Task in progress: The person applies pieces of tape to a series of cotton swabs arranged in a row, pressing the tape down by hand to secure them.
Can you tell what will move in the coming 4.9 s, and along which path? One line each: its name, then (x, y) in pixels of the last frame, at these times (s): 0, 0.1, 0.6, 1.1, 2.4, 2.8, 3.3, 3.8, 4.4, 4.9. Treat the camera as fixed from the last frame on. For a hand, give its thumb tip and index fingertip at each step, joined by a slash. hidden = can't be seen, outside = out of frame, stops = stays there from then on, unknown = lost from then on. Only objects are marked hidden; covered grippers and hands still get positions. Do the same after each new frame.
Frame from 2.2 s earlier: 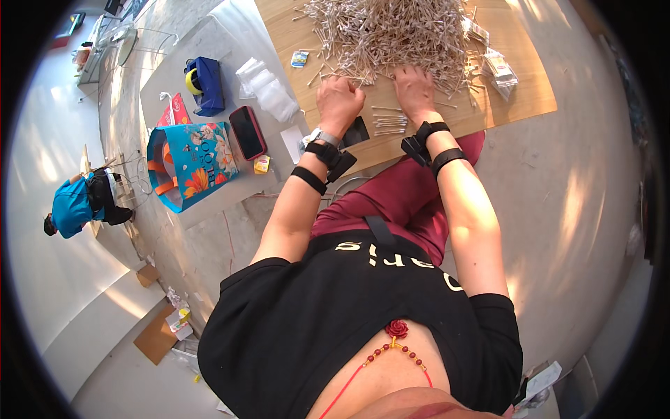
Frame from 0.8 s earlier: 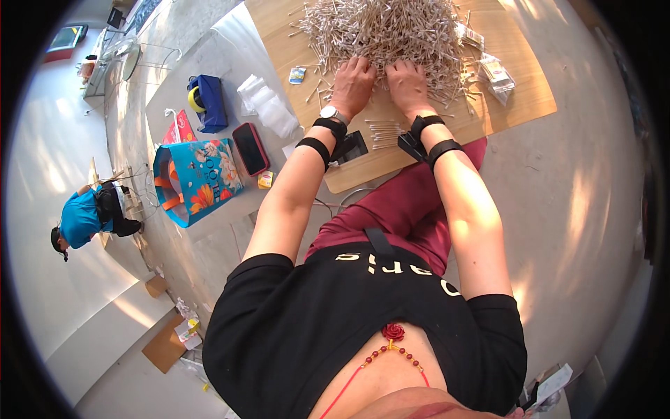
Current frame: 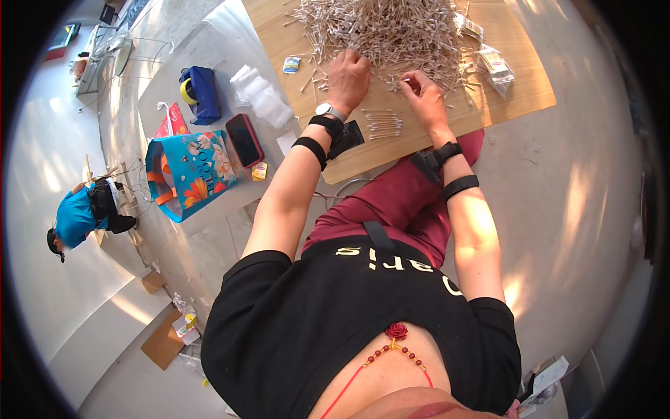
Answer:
single cotton swab: (401, 81) (396, 88) (375, 106) (377, 109) hidden hidden hidden hidden hidden hidden
left hand: (368, 70)/(368, 67) (368, 70)/(369, 66) (365, 99)/(364, 95) (366, 89)/(366, 86) (360, 102)/(359, 97) (373, 112)/(371, 99) (379, 99)/(376, 95) (379, 103)/(376, 99) (381, 97)/(376, 93) (446, 73)/(441, 66)
right hand: (402, 83)/(403, 80) (396, 89)/(398, 86) (383, 104)/(383, 101) (397, 115)/(397, 111) (410, 115)/(412, 112) stops

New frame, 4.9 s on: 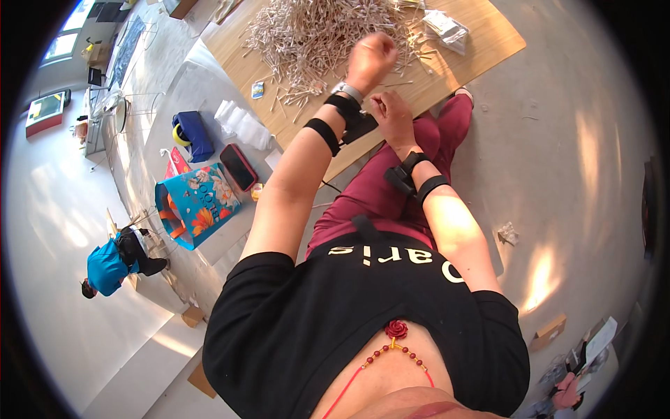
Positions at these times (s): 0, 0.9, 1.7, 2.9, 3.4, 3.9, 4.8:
left hand: (396, 51)/(391, 47) (357, 44)/(355, 41) (383, 53)/(378, 50) (350, 109)/(344, 97) (362, 127)/(350, 99) (361, 130)/(319, 108) (360, 134)/(334, 105)
right hand: (374, 103)/(374, 99) (373, 103)/(374, 99) (375, 102)/(376, 97) (375, 100)/(377, 96) (376, 101)/(377, 97) (358, 123)/(372, 88) (354, 127)/(364, 91)

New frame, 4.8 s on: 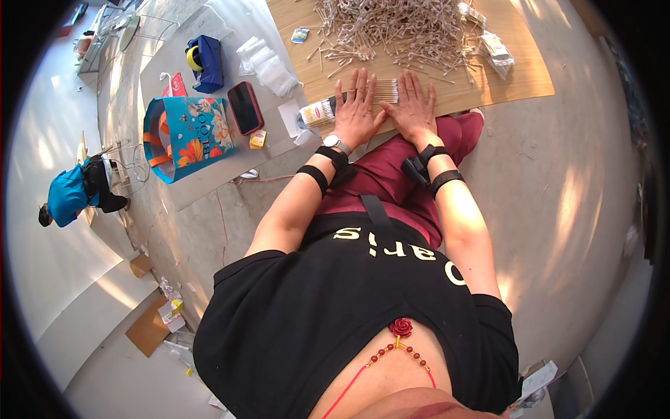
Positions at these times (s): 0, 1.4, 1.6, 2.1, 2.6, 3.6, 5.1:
row of cotton swabs: (384, 91) (381, 91) (381, 92) (380, 92) (377, 90) (375, 96) (368, 104)
left hand: (386, 112)/(371, 76) (382, 109)/(357, 76) (380, 109)/(358, 76) (380, 109)/(358, 76) (382, 108)/(366, 74) (381, 106)/(373, 78) (372, 113)/(367, 83)

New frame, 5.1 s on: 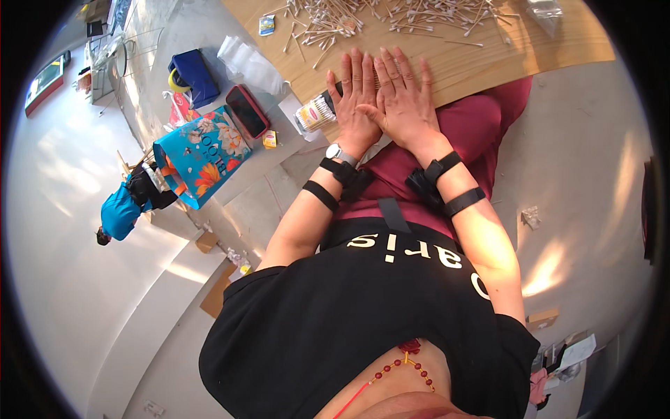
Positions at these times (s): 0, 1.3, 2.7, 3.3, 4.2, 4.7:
row of cotton swabs: (375, 84) (343, 91) (330, 98) stops
left hand: (384, 93)/(367, 57) (350, 109)/(314, 88) (329, 110)/(316, 88) (324, 113)/(317, 87) (328, 113)/(316, 90) (323, 110)/(311, 89)
right hand: (360, 105)/(376, 59) (351, 111)/(355, 68) (336, 119)/(330, 80) (331, 119)/(316, 87) (341, 123)/(334, 81) (333, 122)/(328, 80)

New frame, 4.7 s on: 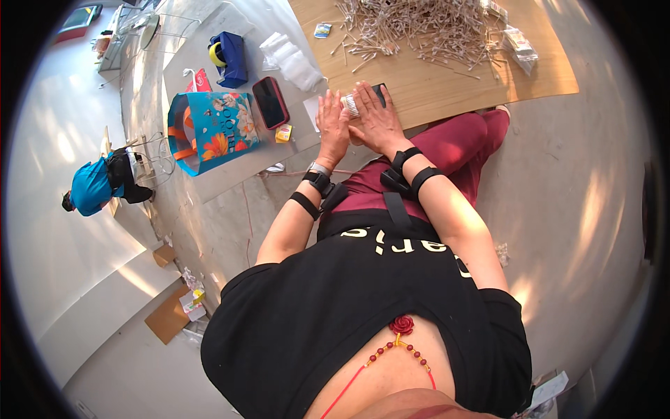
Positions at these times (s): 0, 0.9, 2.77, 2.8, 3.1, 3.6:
left hand: (346, 112)/(338, 95) (339, 115)/(328, 99) (334, 104)/(327, 112) stops

